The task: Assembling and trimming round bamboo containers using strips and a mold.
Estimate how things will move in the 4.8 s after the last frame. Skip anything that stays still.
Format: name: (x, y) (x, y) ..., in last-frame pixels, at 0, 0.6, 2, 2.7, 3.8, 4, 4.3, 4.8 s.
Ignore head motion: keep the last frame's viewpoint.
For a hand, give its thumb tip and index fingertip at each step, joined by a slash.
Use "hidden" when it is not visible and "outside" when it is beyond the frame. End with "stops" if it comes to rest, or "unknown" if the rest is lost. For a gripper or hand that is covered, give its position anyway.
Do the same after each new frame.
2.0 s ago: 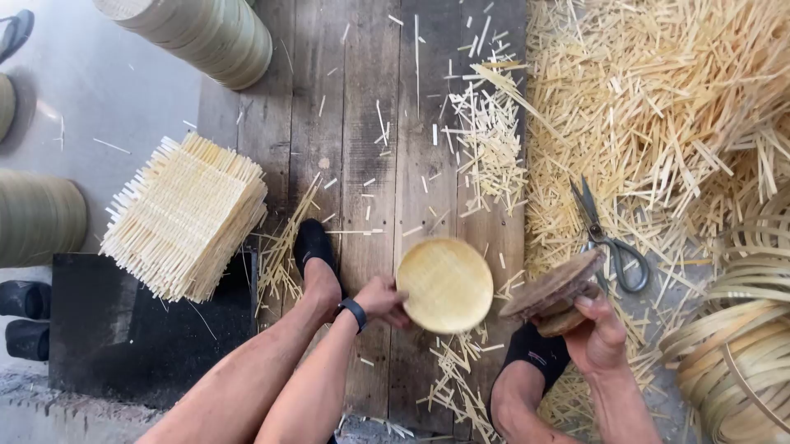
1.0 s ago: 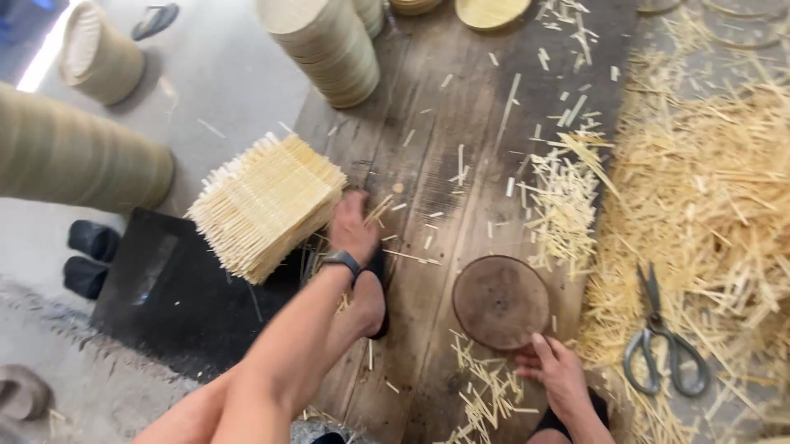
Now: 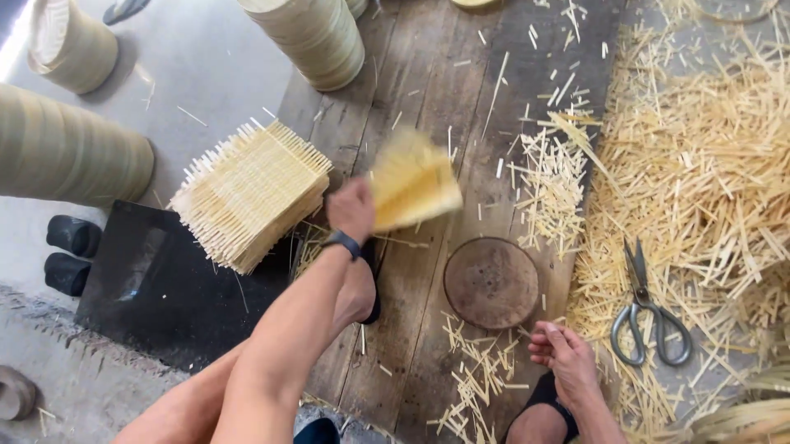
woven bamboo mat: (411, 183) (342, 107) (501, 277) (501, 267) (474, 345) stops
thin bamboo ring: hidden hidden hidden outside (559, 247) (529, 345) (554, 407) (540, 261)
left hand: (365, 188)/(366, 189) (334, 164)/(335, 156) (454, 271)/(438, 224) (468, 318)/(500, 283) (512, 242)/(533, 239) (513, 229)/(506, 247) (524, 216)/(517, 296) (459, 216)/(468, 233)
right hand: (552, 328)/(539, 327) (561, 319)/(546, 317) (540, 300)/(547, 294) (746, 405)/(779, 404) (556, 321)/(571, 289) (559, 302)/(562, 285) (551, 302)/(539, 292) (653, 263)/(608, 268)

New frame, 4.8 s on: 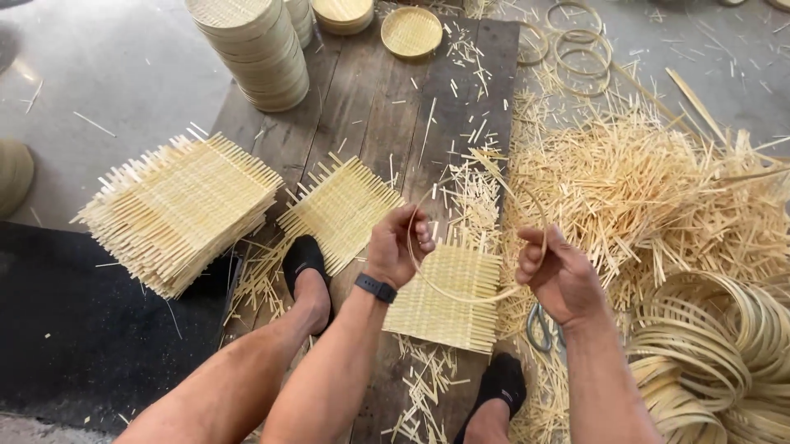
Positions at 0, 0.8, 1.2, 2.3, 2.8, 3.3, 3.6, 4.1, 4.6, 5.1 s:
woven bamboo mat: (447, 294) (447, 294) (447, 294) (447, 294) (455, 252) (474, 258) (485, 268) (511, 221) (458, 217) (454, 217)
thin bamboo ring: (476, 234) (445, 256) (433, 280) (431, 278) (431, 286) (438, 282) (438, 284) (439, 278) (423, 293) (424, 290)
left hand: (410, 202)/(416, 217) (390, 211)/(398, 220) (394, 268)/(391, 265) (388, 263)/(389, 258) (429, 252)/(431, 243) (448, 240)/(444, 239) (448, 243)/(447, 240) (445, 241)/(443, 245) (436, 250)/(426, 248) (430, 237)/(427, 243)
right hand: (553, 227)/(523, 236) (494, 260)/(491, 258) (474, 285)/(479, 282) (470, 287)/(477, 286) (436, 294)/(437, 319) (416, 339)/(418, 343) (413, 325)/(420, 323) (462, 245)/(465, 243) (443, 250)/(446, 253) (454, 248)/(446, 257)

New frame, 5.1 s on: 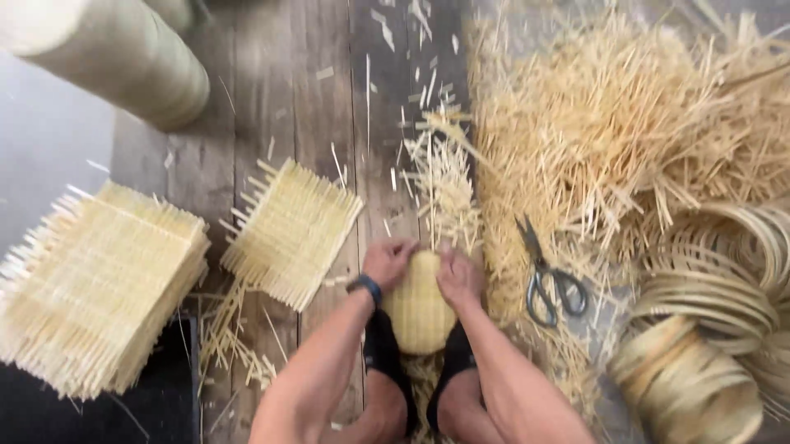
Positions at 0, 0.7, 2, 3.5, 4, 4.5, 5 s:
round wooden mold: hidden (449, 300) (448, 280) (459, 283) (463, 294) (466, 285) (459, 288)
woven bamboo mat: (421, 302) (451, 298) (448, 285) (457, 283) stops
thin bamboo ring: (421, 302) (449, 295) (445, 284) (457, 284) (459, 294) (465, 287) (456, 289)
large metal scissors: (546, 274) (546, 274) (514, 291) (521, 275) (520, 277) (515, 271) (521, 281)
left hand: (415, 243)/(415, 245) (437, 303)/(429, 286) (477, 309)/(436, 255) (467, 321)/(469, 257) (451, 330)/(486, 279) (474, 316)/(464, 253) (448, 319)/(473, 261)
right hand: (447, 246)/(440, 252) (639, 292)/(646, 303) (509, 310)/(534, 290) (533, 287)/(545, 287) (516, 288)/(539, 272) (523, 287)/(539, 277) (533, 288)/(544, 286)

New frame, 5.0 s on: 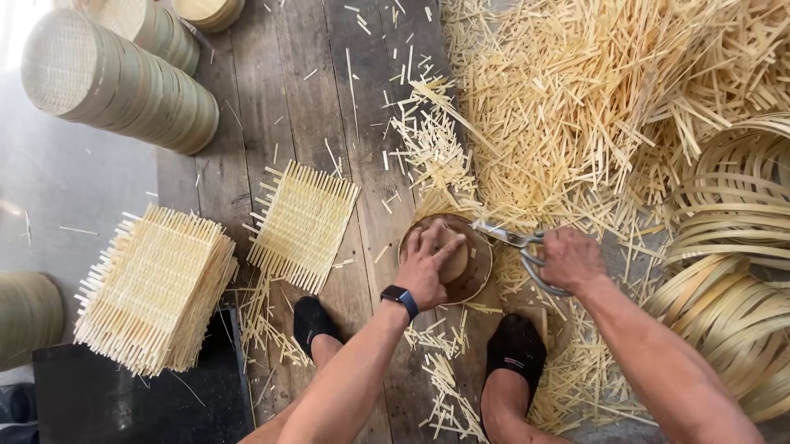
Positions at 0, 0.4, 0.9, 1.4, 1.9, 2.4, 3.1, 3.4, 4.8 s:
round wooden mold: (449, 258) (453, 257) (451, 255) (450, 259) (450, 266) (459, 275) (459, 266) (459, 262) (524, 298)
woven bamboo mat: (447, 258) (450, 258) (447, 256) (446, 259) (450, 266) (459, 274) (458, 269) (457, 266) (429, 294)
thin bamboo ring: (447, 259) (450, 259) (447, 257) (446, 260) (450, 266) (459, 274) (458, 269) (457, 266) (429, 294)
large metal scissors: (521, 244) (518, 241) (526, 243) (520, 240) (566, 225) (580, 238) stops
left hand: (443, 289)/(459, 230) (464, 284)/(451, 222) (464, 286)/(460, 225) (458, 294)/(478, 250) (446, 228)/(430, 208) (463, 232)/(458, 228) (419, 256)/(411, 254) (437, 284)/(442, 284) (395, 293)/(388, 286)
right hand: (541, 250)/(555, 247) (545, 251)/(551, 240) (539, 253)/(558, 252) (525, 260)/(549, 247) (567, 257)/(602, 235) (493, 260)/(499, 261) (499, 274)/(500, 281) (489, 285)/(486, 290) (557, 304)/(543, 276)

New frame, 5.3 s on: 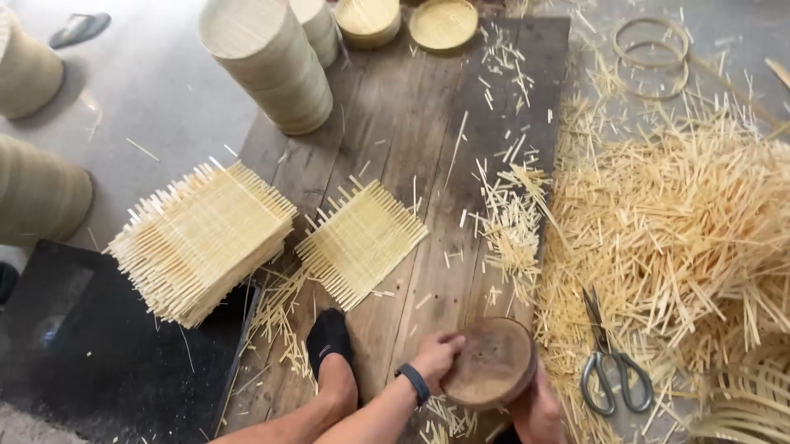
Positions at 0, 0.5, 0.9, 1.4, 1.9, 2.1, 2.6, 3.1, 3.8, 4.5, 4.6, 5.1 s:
round wooden mold: (490, 363) (474, 320) (447, 334) hidden hidden hidden hidden hidden hidden hidden hidden hidden
woven bamboo mat: (362, 243) (375, 219) (451, 265) (463, 309) (465, 300) (459, 297) (465, 298) (471, 296) (479, 309) stops
left hand: (463, 330)/(466, 332) (394, 272)/(374, 242) (412, 308)/(426, 286) (414, 302)/(409, 290) (456, 344)/(430, 338) (436, 345)/(437, 345) (422, 329)/(424, 327) (430, 330)/(429, 335) (432, 338)/(433, 343) (464, 347)/(463, 349) (459, 348)/(460, 347) (468, 345)/(466, 341)
right hand: (543, 364)/(508, 340) (500, 352)/(493, 357) (550, 325)/(518, 317) (499, 332)/(504, 320) (500, 321)/(505, 312) (497, 316)/(503, 306) (499, 313)/(511, 307) outside outside outside outside outside

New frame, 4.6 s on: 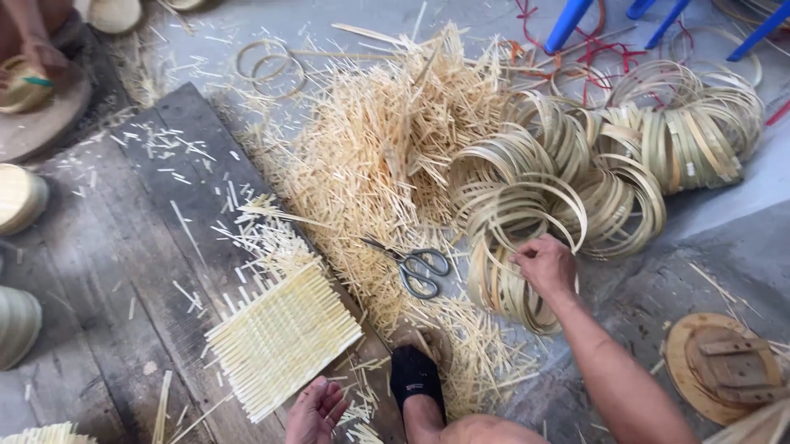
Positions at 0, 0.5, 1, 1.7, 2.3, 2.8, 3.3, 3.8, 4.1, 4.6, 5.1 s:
thin bamboo ring: (537, 220) (545, 231) (554, 201) (347, 357) (339, 397) (254, 333) (263, 341) (296, 348) (301, 341) stops
left hand: (320, 382)/(324, 380) (322, 373)/(321, 372) (316, 367)/(316, 366) (263, 319)/(274, 331) (219, 333)/(249, 377) (187, 359)/(216, 346) (198, 355)/(209, 361) (256, 377)/(250, 376) (264, 373)/(260, 376) (265, 371)/(258, 371) (259, 367)/(252, 366)
right hand: (510, 257)/(520, 253) (519, 250)/(531, 250) (542, 223)/(542, 223) (270, 340)/(268, 322) (263, 360)/(261, 366) (284, 263)/(286, 287) (293, 300)/(292, 307) (326, 315)/(329, 307) (331, 308)/(336, 306) stops

